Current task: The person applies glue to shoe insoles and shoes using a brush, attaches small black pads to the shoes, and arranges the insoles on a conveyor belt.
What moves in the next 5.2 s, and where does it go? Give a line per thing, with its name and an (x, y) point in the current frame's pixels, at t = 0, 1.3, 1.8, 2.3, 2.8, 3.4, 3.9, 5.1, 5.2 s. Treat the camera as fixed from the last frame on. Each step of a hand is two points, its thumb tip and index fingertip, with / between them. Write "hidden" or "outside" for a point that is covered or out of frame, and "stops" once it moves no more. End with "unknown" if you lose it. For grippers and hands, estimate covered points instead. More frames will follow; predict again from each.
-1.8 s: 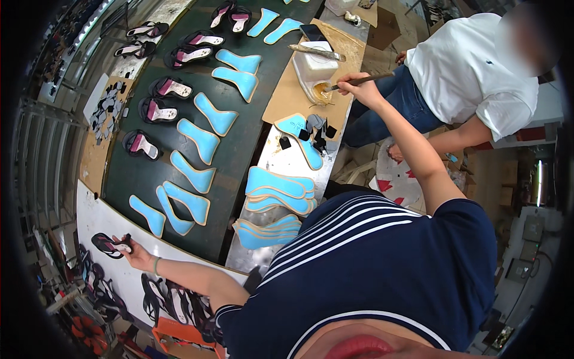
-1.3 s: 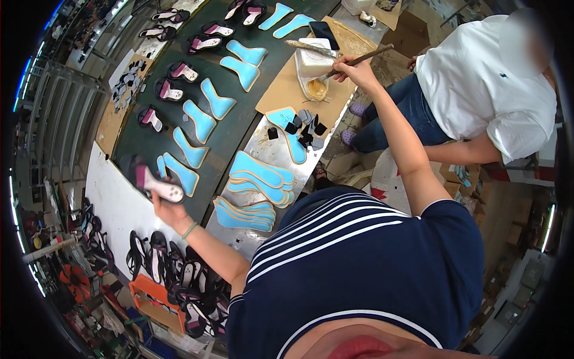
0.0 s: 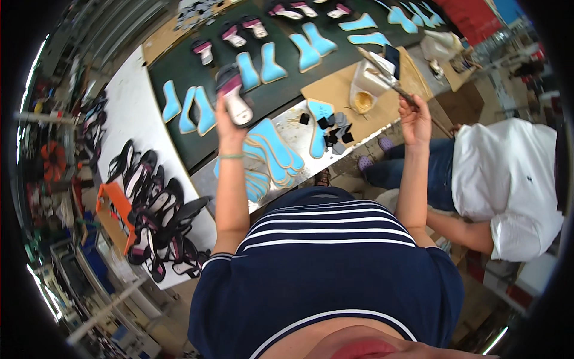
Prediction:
wooden-handled glue brush: (408, 99) (410, 114) (411, 113) (404, 129) (399, 104) (393, 115) (322, 82) (314, 78) (315, 77)
black strappy heeled sandal: (233, 95) (127, 100) stops
black strappy heeled sandal: (140, 174) (140, 174) (142, 174) (100, 163) (167, 125) (245, 84) (259, 76) stops
left hand: (219, 95)/(234, 88) (115, 172)/(112, 180) (145, 165)/(144, 164) (91, 172)/(89, 169) (165, 129)/(169, 123) (225, 91)/(247, 81) (230, 77)/(261, 62) (238, 76)/(265, 62) (238, 76)/(266, 63)
right hand: (416, 99)/(409, 96) (419, 123)/(414, 120) (420, 125)/(416, 121) (403, 124)/(401, 121) (385, 100)/(384, 99) (398, 111)/(392, 108) (300, 73)/(295, 63) (292, 67)/(291, 60) (293, 67)/(291, 60)

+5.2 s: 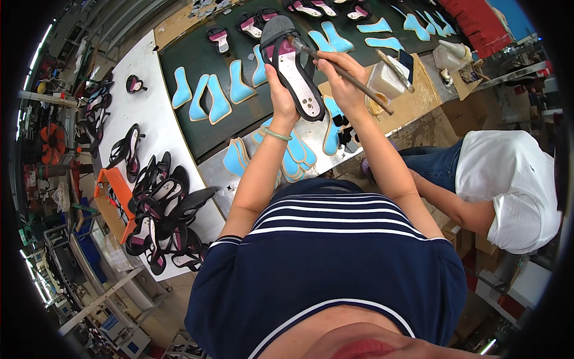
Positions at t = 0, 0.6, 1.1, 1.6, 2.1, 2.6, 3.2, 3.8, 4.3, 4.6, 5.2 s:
wooden-handled glue brush: (343, 74) (342, 76) (343, 72) (350, 63) (356, 54) (343, 72) (335, 78) (330, 78) (325, 79) (324, 82) (312, 82)
black strappy heeled sandal: (291, 68) (292, 69) (291, 69) (292, 70) (293, 71) (290, 66) (287, 65) (286, 65) (286, 65) (285, 66) (280, 64)
left hand: (265, 65)/(293, 55) (264, 66)/(295, 56) (264, 65)/(296, 56) (262, 66)/(296, 63) (267, 68)/(299, 68) (260, 63)/(292, 55) (257, 65)/(288, 52) (257, 66)/(285, 51) (255, 68)/(282, 51) stops

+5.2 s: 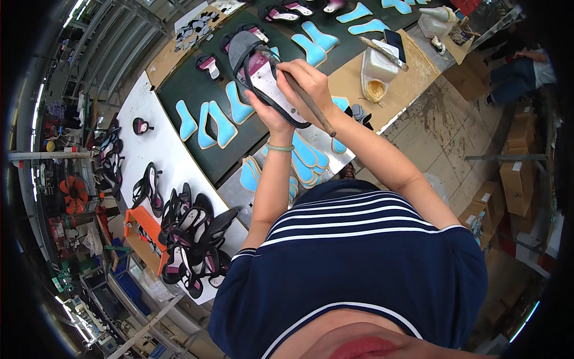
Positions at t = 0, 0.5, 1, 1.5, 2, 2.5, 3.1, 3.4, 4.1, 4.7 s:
wooden-handled glue brush: (298, 90) (287, 106) (289, 115) (299, 124) (319, 131) (413, 93) (413, 89) (421, 95) (350, 62) (347, 54)
black strappy heeled sandal: (265, 79) (252, 75) (252, 76) (254, 74) (259, 78) (264, 95) (265, 100) (260, 99) (281, 78) (285, 83)
left hand: (245, 92)/(264, 68) (247, 96)/(267, 82) (256, 99)/(266, 92) (255, 102)/(256, 88) (251, 101)/(250, 83) (236, 101)/(255, 85) (245, 104)/(263, 96) (233, 108)/(254, 97) (235, 88)/(270, 69) (239, 90)/(277, 73)
right hand: (281, 74)/(281, 67) (272, 90)/(275, 82) (273, 95)/(279, 93) (280, 102)/(284, 101) (299, 113)/(301, 111) (402, 93)/(399, 89) (402, 90)/(397, 86) (412, 92)/(406, 90) (333, 66)/(325, 60) (326, 62)/(319, 58)

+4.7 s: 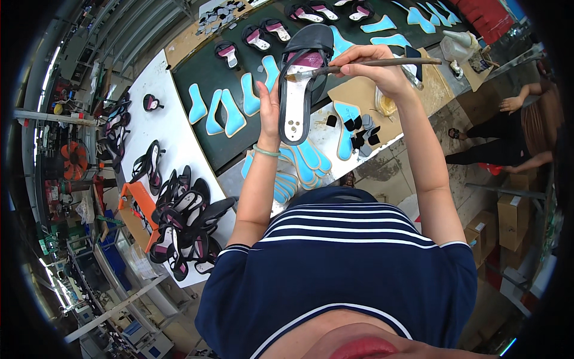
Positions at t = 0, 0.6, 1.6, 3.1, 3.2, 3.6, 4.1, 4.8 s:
wooden-handled glue brush: (366, 65) (358, 87) (341, 84) (341, 87) (342, 86) (371, 83) (379, 97) (408, 106)
black strappy heeled sandal: (301, 83) (293, 84) (292, 88) (323, 122) (323, 122) (321, 121) (306, 113) (242, 112)
left hand: (255, 83)/(295, 72) (250, 82)/(287, 69) (259, 66)/(300, 65) (311, 77)/(333, 103) (310, 76)/(333, 104) (305, 74)/(332, 101) (290, 79)/(321, 97) (214, 117)/(241, 106)
right hand: (344, 69)/(338, 64) (340, 93)/(334, 87) (332, 106)/(324, 106) (343, 105)/(333, 107) (345, 105)/(335, 107) (360, 103)/(349, 100) (353, 99)/(348, 97) (398, 99)/(390, 100)

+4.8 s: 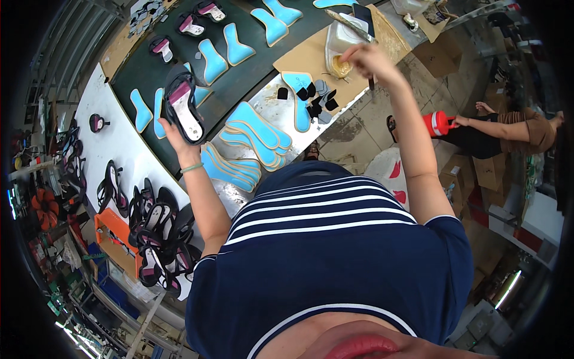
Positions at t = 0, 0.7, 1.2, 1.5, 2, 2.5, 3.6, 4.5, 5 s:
wooden-handled glue brush: (366, 65) (311, 76) (309, 71) (282, 78) (323, 60) (343, 66) (329, 50) (271, 111) (251, 137)
black strappy heeled sandal: (183, 108) (208, 105) (245, 73) (246, 69) (236, 82) (151, 83) (141, 68) stops
small black pad: hidden (312, 85) (275, 98) (262, 108) (252, 110) hidden (146, 75) stops
left hand: (159, 120)/(183, 100) (183, 116)/(204, 99) (211, 84)/(232, 61) (213, 82)/(231, 58) (209, 91)/(233, 74) (134, 87)/(147, 75) (168, 117)/(158, 114) (252, 129)/(252, 114) (239, 146)/(243, 143)
right hand: (354, 59)/(345, 61) (318, 91)/(319, 86) (282, 97)/(286, 92) (267, 106)/(271, 100) (289, 80)/(298, 71) (319, 65)/(324, 66) (315, 54)/(318, 61) (275, 114)/(285, 107) (256, 140)/(260, 130)

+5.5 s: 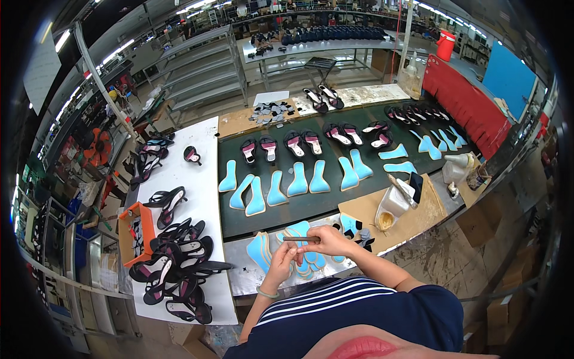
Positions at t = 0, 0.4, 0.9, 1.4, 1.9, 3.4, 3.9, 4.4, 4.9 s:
wooden-handled glue brush: (307, 239) (308, 237) (304, 240) (299, 239) (302, 238) (283, 245) (269, 250) (246, 90) (237, 65)
left hand: (294, 248)/(298, 252) (285, 247)/(289, 255) (296, 253)/(296, 248) (291, 251)/(284, 243) (290, 252)/(287, 245) (276, 247)/(274, 240) (270, 252)/(264, 243) (247, 278)/(238, 270) (238, 287)/(231, 279)
right hand: (301, 251)/(314, 244) (303, 250)/(317, 243) (300, 251)/(314, 244) (296, 251)/(309, 244) (296, 253)/(307, 247) (284, 251)/(288, 247) (277, 253)/(279, 246) (255, 99)/(243, 86) (254, 66)/(245, 49)

